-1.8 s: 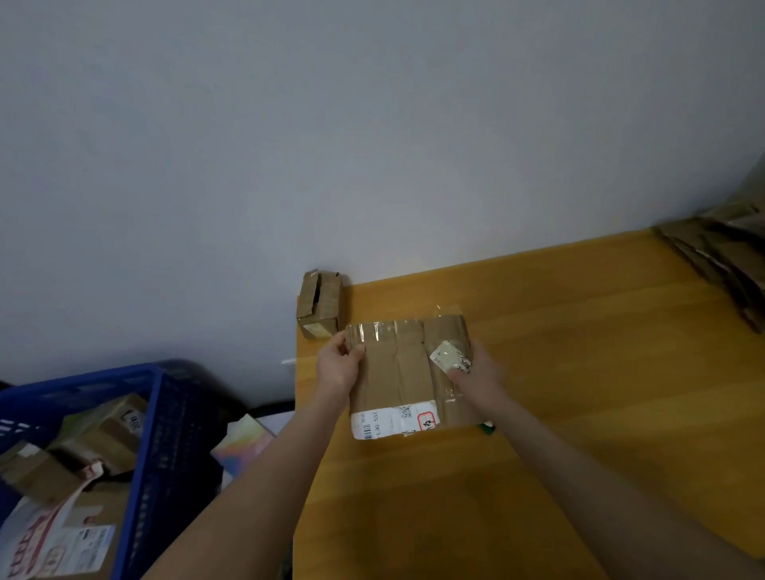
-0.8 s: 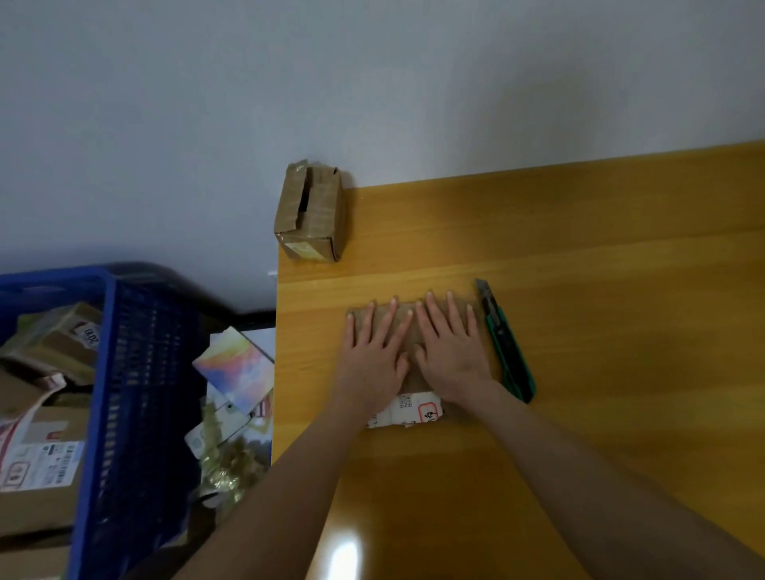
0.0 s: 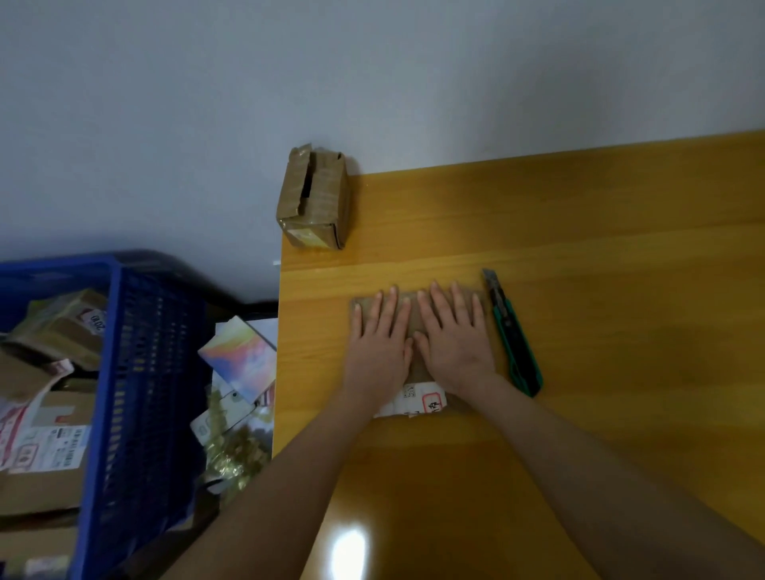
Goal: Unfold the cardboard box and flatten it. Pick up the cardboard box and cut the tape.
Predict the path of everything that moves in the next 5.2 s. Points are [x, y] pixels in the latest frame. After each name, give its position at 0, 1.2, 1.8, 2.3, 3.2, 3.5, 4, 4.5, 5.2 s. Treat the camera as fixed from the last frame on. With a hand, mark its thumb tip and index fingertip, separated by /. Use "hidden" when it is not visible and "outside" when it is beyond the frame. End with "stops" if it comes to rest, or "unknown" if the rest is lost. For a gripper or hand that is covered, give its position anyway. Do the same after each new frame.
flattened cardboard box with white label: [416, 352] [415, 351] [424, 343] [597, 280] outside [749, 198] outside outside outside
left hand: [411, 335]/[402, 296] [418, 381]/[404, 337] [384, 360]/[364, 354] [597, 307]/[554, 255] outside outside/[753, 173] outside [751, 363]/[732, 285] [378, 251]/[328, 199]
right hand: [414, 327]/[424, 286] [420, 370]/[423, 328] [442, 397]/[494, 355] [686, 352]/outside outside outside outside outside [448, 294]/[462, 243]

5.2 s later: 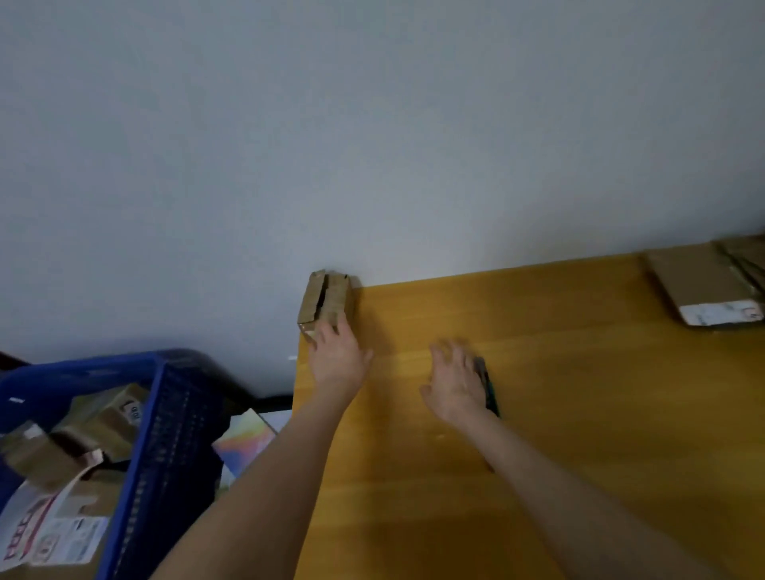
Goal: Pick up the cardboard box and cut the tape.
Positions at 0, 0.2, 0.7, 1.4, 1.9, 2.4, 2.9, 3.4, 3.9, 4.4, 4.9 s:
small taped cardboard box: [325, 303] [330, 301] [401, 334] [420, 379] [390, 392] [390, 394] [395, 383] [393, 387] [392, 387] [387, 368] [391, 377]
green and black utility knife: [489, 392] [489, 392] [487, 404] [483, 370] [440, 388] [459, 401] [465, 416] [465, 428] [472, 450] [447, 386] [468, 406]
left hand: [371, 346]/[336, 309] [355, 322]/[307, 290] [375, 330]/[372, 327] [370, 358]/[387, 374] [361, 371]/[339, 352] [412, 421]/[420, 364] [406, 415]/[403, 353] [398, 412]/[403, 357] [399, 411]/[404, 358] [388, 380]/[356, 342] [381, 403]/[385, 339]
right hand: [425, 378]/[434, 339] [420, 376]/[430, 343] [479, 423]/[505, 414] [456, 379]/[466, 377] [430, 375]/[432, 390] [453, 393]/[454, 396] [458, 418]/[463, 395] [456, 427]/[454, 393] [458, 448]/[454, 412] [440, 376]/[443, 383] [458, 398]/[463, 371]

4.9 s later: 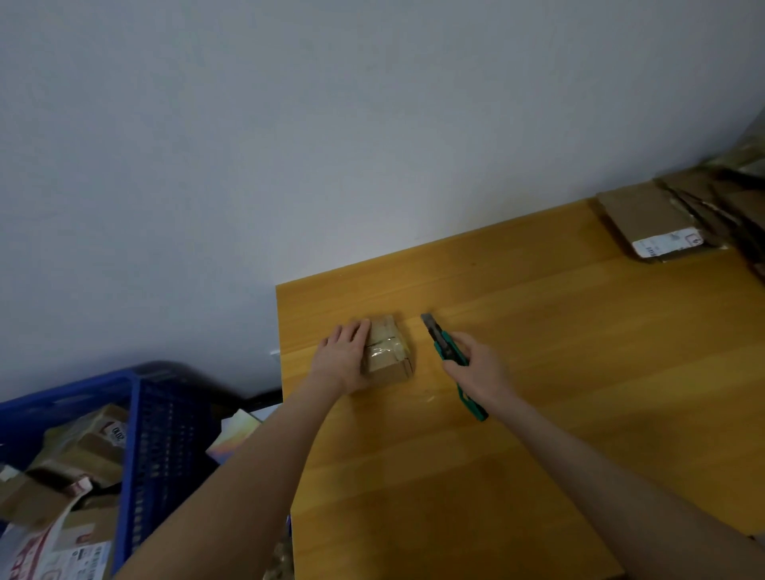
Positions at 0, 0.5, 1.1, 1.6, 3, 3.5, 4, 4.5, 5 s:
small taped cardboard box: [377, 352] [377, 356] [379, 359] [398, 367] [400, 340] [384, 341] [389, 333] [399, 313] [403, 302]
green and black utility knife: [454, 365] [448, 372] [455, 389] [458, 364] [440, 330] [450, 356] [429, 344] [450, 344] [454, 338]
left hand: [371, 377]/[365, 315] [376, 378]/[369, 321] [373, 379]/[370, 324] [406, 372]/[370, 349] [396, 343]/[375, 317] [383, 342]/[353, 325] [387, 326]/[361, 320] [401, 322]/[366, 302] [406, 314]/[372, 288]
right hand: [444, 358]/[445, 333] [442, 373]/[427, 339] [445, 391]/[431, 355] [446, 356]/[450, 347] [430, 323]/[436, 311] [440, 356]/[450, 324] [429, 347]/[420, 308] [447, 351]/[448, 316] [451, 345]/[450, 312]

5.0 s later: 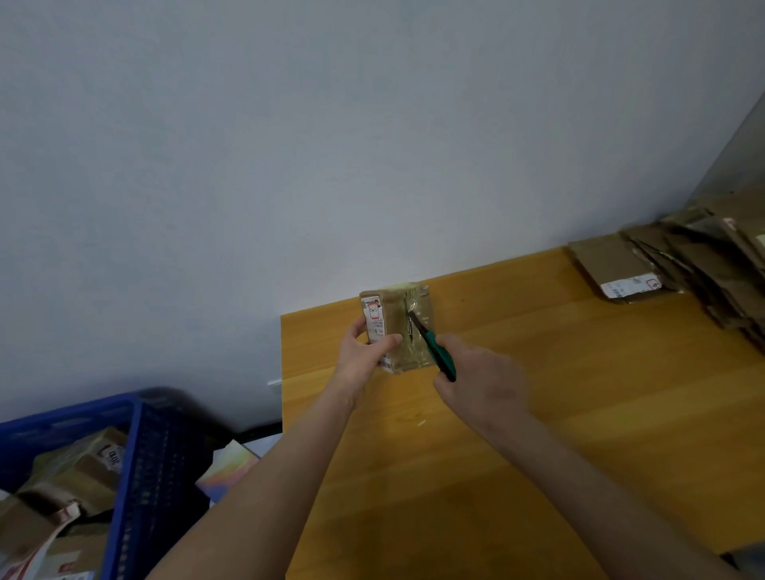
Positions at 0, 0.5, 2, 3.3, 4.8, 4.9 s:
small taped cardboard box: [398, 328] [405, 324] [405, 353] [412, 334] [414, 341] [421, 348]
green and black utility knife: [441, 358] [448, 360] hidden [486, 399] stops
left hand: [401, 338]/[371, 316] [405, 330]/[378, 309] [411, 358]/[377, 332] [406, 342]/[383, 310] [399, 345]/[374, 327] [406, 347]/[385, 332]
right hand: [438, 362]/[437, 335] [440, 357]/[437, 330] [421, 345]/[431, 353] [430, 354]/[421, 354] [420, 353]/[418, 346] [418, 338]/[442, 316]

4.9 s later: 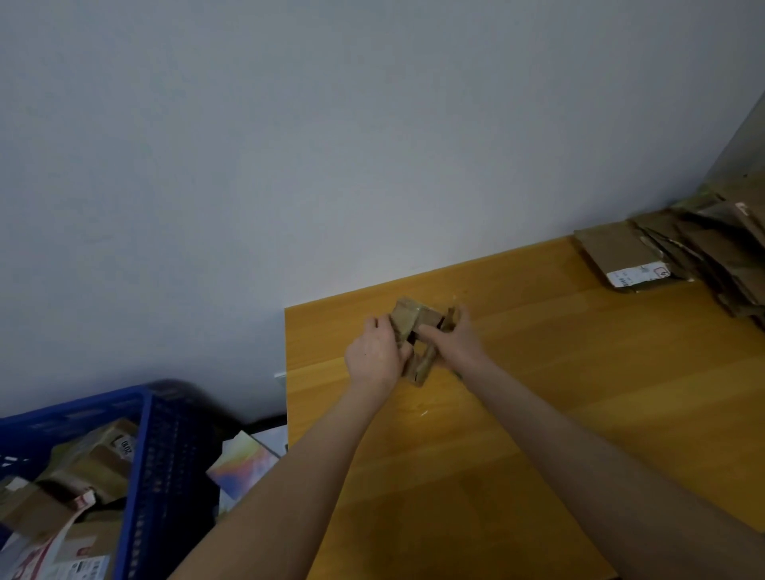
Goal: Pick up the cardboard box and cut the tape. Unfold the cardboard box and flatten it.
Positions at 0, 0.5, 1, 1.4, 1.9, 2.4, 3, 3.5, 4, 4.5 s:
small taped cardboard box: [422, 338] [421, 376] [409, 384] [413, 384] [419, 363] [437, 375] [414, 363] [406, 361] [398, 359] [399, 359]
left hand: [407, 338]/[386, 324] [402, 346]/[402, 344] [389, 378]/[378, 360] [381, 372]/[381, 373] [383, 346]/[384, 342] [400, 384]/[413, 358] [402, 357]/[399, 359] [382, 360]/[381, 358] [373, 351]/[374, 352] [374, 352]/[371, 352]
right hand: [418, 329]/[443, 307] [436, 365]/[443, 357] [431, 373]/[436, 358] [422, 372]/[442, 341] [445, 350]/[472, 345] [447, 336]/[444, 359] [433, 361]/[437, 345] [426, 359]/[434, 343] [438, 336]/[459, 330] [427, 347]/[431, 345]

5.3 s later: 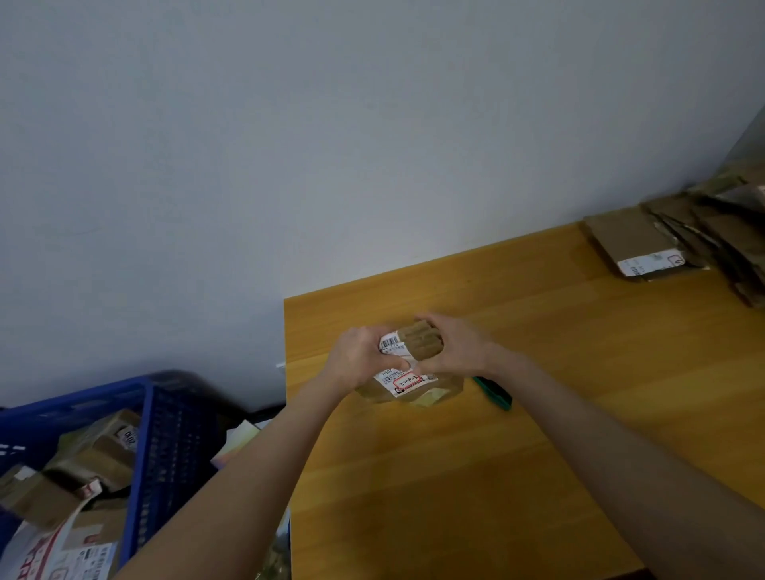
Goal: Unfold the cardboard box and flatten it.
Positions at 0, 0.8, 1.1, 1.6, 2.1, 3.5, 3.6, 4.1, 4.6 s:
small taped cardboard box: [410, 365] [417, 361] [426, 334] [436, 314] [386, 275] [384, 345] [386, 345] [391, 349] [388, 343]
green and black utility knife: [488, 389] [488, 389] [488, 389] [488, 389] [488, 389] [449, 371] [446, 380] [459, 398] [448, 398]
left hand: [409, 365]/[403, 343] [400, 338]/[393, 329] [404, 307]/[395, 295] [394, 276]/[386, 272] [401, 309]/[393, 305] [372, 362]/[378, 360] [374, 361]/[380, 359] [392, 362]/[394, 360] [392, 367]/[395, 365]
right hand: [409, 376]/[406, 320] [430, 336]/[429, 324] [439, 316]/[438, 302] [451, 305]/[451, 290] [463, 284]/[482, 269] [440, 384]/[449, 371] [440, 398]/[446, 377] [453, 398]/[449, 386] [442, 403]/[443, 376]

